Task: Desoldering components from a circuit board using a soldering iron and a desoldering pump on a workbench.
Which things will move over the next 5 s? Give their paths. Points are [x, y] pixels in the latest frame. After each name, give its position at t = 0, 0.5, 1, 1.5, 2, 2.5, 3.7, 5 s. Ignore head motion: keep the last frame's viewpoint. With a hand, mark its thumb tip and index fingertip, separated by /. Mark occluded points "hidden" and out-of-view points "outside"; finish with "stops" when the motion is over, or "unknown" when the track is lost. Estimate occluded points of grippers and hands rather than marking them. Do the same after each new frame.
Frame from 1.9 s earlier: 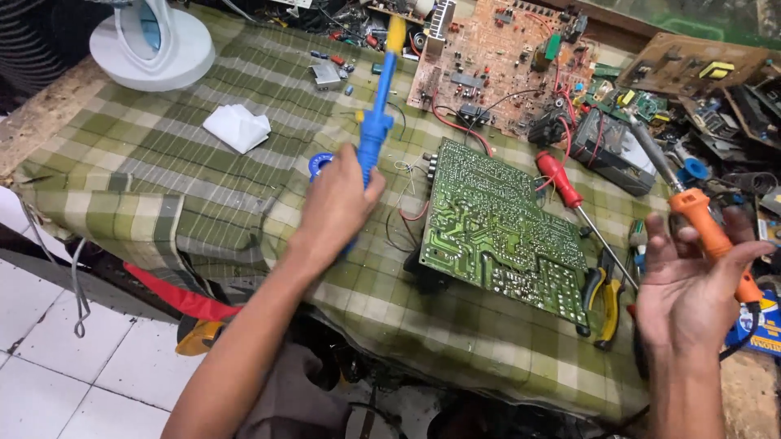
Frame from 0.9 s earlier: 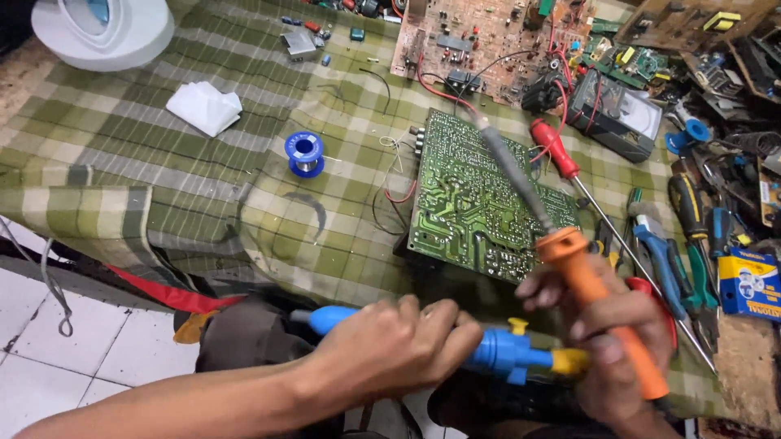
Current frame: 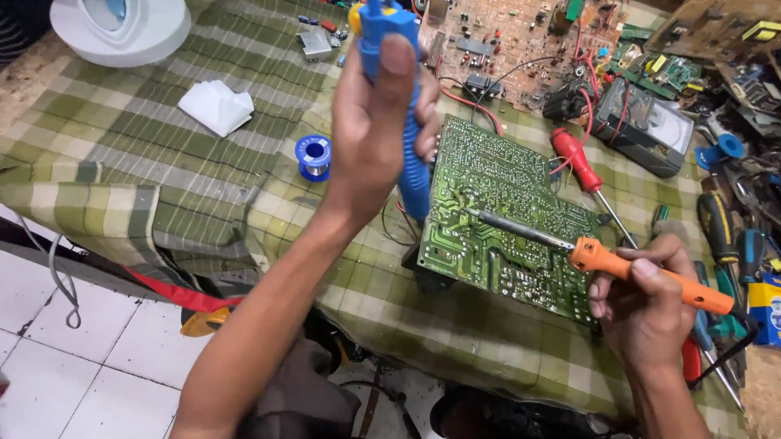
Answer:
blue desoldering pump: [390, 55] [353, 86] [372, 89] [374, 88] [369, 87] [378, 89] [448, 263] [510, 193]
orange-handled soldering iron: [592, 255] [577, 254] [574, 258] [573, 258] [570, 258] [570, 259] outside [673, 229]
left hand: [404, 64]/[420, 59] [382, 69]/[388, 124] [318, 78]/[402, 67] [333, 74]/[397, 83] [323, 64]/[383, 90] [339, 68]/[392, 89] [422, 245]/[418, 258] [580, 280]/[508, 200]
right hand: [638, 264]/[630, 265] [622, 263]/[619, 260] [616, 266]/[613, 264] [614, 268]/[614, 266] [609, 270]/[614, 268] [612, 271]/[624, 272] outside [712, 271]/[698, 256]

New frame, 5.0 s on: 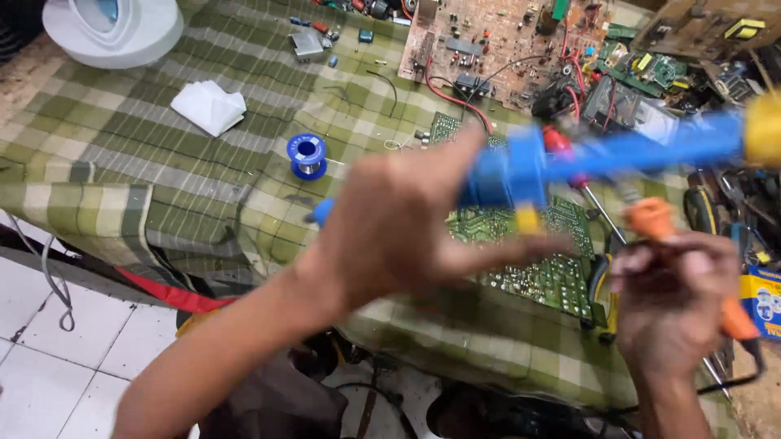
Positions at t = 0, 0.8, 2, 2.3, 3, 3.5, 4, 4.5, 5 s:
blue desoldering pump: [488, 179] [323, 90] [319, 75] [347, 70] [440, 88] [441, 90] [442, 90] [451, 91] [422, 71]
orange-handled soldering iron: [652, 219] [580, 256] [571, 261] [571, 266] [575, 270] [574, 270] [571, 268] [572, 267] [581, 270]
left hand: [551, 258]/[488, 188] [288, 93]/[358, 107] [278, 76]/[350, 70] [306, 61]/[362, 67] [419, 50]/[443, 77] [417, 52]/[443, 73] [424, 54]/[445, 78] [435, 59]/[458, 84] [389, 50]/[442, 55]
right hand: [688, 258]/[676, 245] [620, 262]/[617, 265] [611, 271]/[621, 277] [612, 279]/[623, 282] [619, 286]/[632, 289] [617, 286]/[625, 286] [614, 281]/[623, 284] [614, 284]/[623, 281] [624, 288]/[631, 286]

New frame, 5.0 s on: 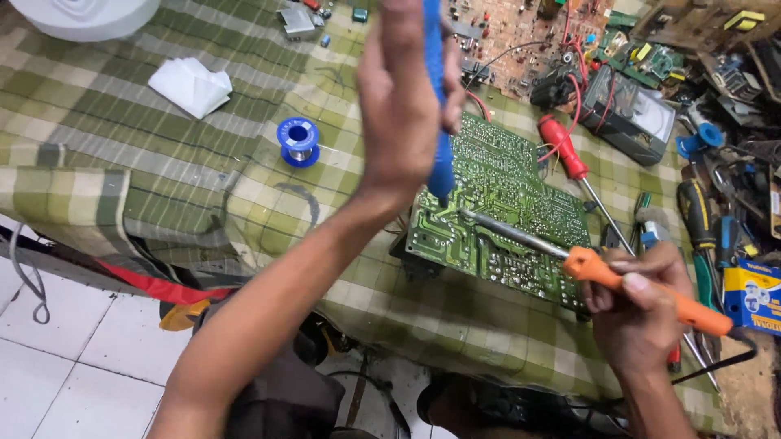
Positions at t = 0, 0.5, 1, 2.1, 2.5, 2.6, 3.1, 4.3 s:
blue desoldering pump: [433, 49] [365, 199] [402, 367] [337, 92] [316, 99] [324, 103] [326, 101] [424, 58]
orange-handled soldering iron: [585, 265] [725, 220] [601, 266] [590, 252] [576, 254] [577, 256] [575, 254] [574, 275]
left hand: [401, 21]/[454, 32] [368, 235]/[348, 189] [378, 335]/[379, 358] [305, 86]/[367, 131] [283, 77]/[339, 126] [292, 82]/[345, 130] [292, 79]/[346, 131] [405, 15]/[434, 43]
right hand: [629, 284]/[636, 282] [765, 276]/[748, 254] [682, 363]/[636, 326] [631, 270]/[625, 270] [620, 266]/[612, 268] [617, 267]/[613, 269] [614, 262]/[615, 263] [612, 290]/[611, 289]

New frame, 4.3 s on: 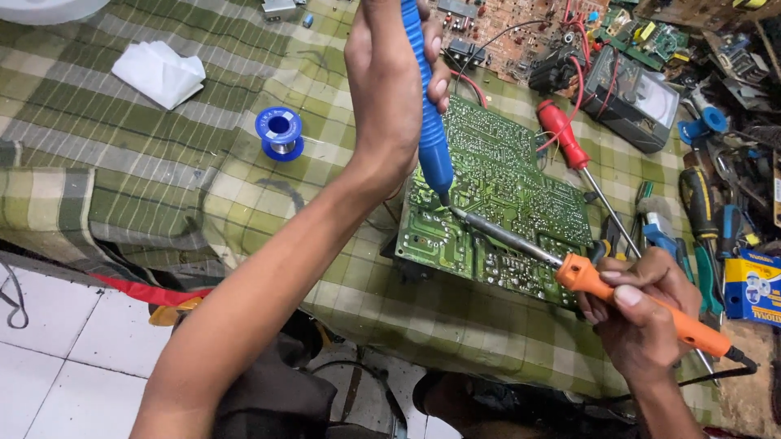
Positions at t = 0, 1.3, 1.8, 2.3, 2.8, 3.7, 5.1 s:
blue desoldering pump: [415, 37] [290, 64] [338, 146] [341, 154] [348, 157] [336, 148] [336, 148]
orange-handled soldering iron: [578, 274] outside outside outside hidden hidden outside
large green circuit board: [493, 201] [493, 201] [493, 201] [493, 201] [493, 201] [496, 171] [528, 198]
left hand: outside/[427, 19] [332, 80]/[305, 60] [366, 163]/[343, 121] [370, 156]/[345, 121] [352, 166]/[332, 117] [350, 154]/[350, 129] [475, 244]/[474, 238]
right hand: [620, 292]/[619, 289] outside outside outside [762, 171]/[768, 154] [529, 235]/[532, 236] [576, 277]/[573, 284]

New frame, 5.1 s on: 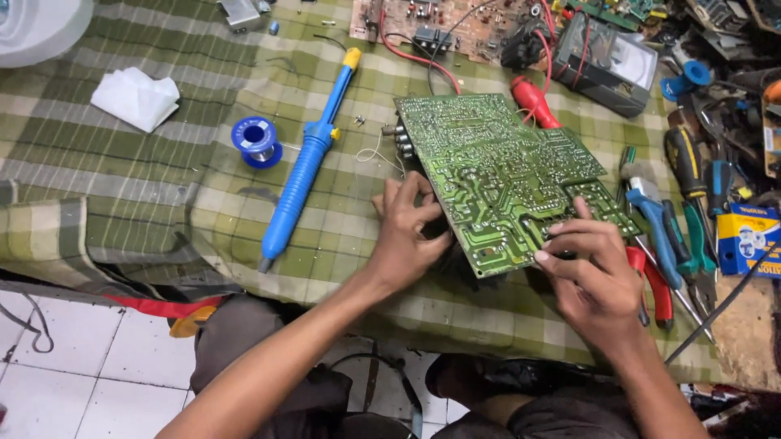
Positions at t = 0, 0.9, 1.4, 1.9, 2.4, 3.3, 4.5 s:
orange-handled soldering iron: [772, 91] [772, 91] [730, 153] [682, 222] [575, 228] [570, 235] [592, 238]
right hand: [544, 256]/[541, 263] outside/[767, 109] [780, 102]/[777, 98] [744, 239]/[721, 227] [651, 255]/[672, 252] [659, 260]/[665, 248] [675, 263]/[679, 255]

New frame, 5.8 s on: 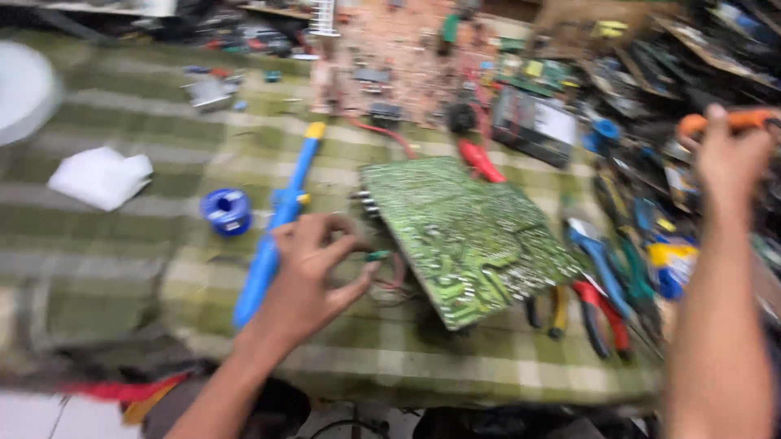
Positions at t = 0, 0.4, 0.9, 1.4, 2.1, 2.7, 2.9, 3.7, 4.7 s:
orange-handled soldering iron: [696, 126] [691, 132] [686, 139] hidden hidden hidden hidden [580, 161] hidden
large green circuit board: [464, 234] [464, 234] [464, 234] [464, 234] [459, 230] [502, 161] [550, 115] [405, 247] [575, 141]
small green capacitor: [378, 255] [397, 256] [379, 257] [362, 238] [257, 71] [257, 71] [257, 71] [257, 71] hidden
left hand: [376, 270]/[368, 250] [372, 279]/[363, 254] [382, 271]/[377, 251] [338, 261]/[324, 241] [336, 194]/[323, 157] [318, 249]/[313, 214] [296, 250]/[294, 216] [348, 278]/[330, 268] [345, 282]/[332, 254]
right hand: [721, 108]/[728, 112] [595, 67]/[607, 68] [695, 126]/[719, 132] [585, 215]/[582, 198] [461, 333]/[462, 301] [617, 167]/[612, 159] [672, 167]/[662, 144] [478, 316]/[478, 302] [695, 254]/[704, 246]

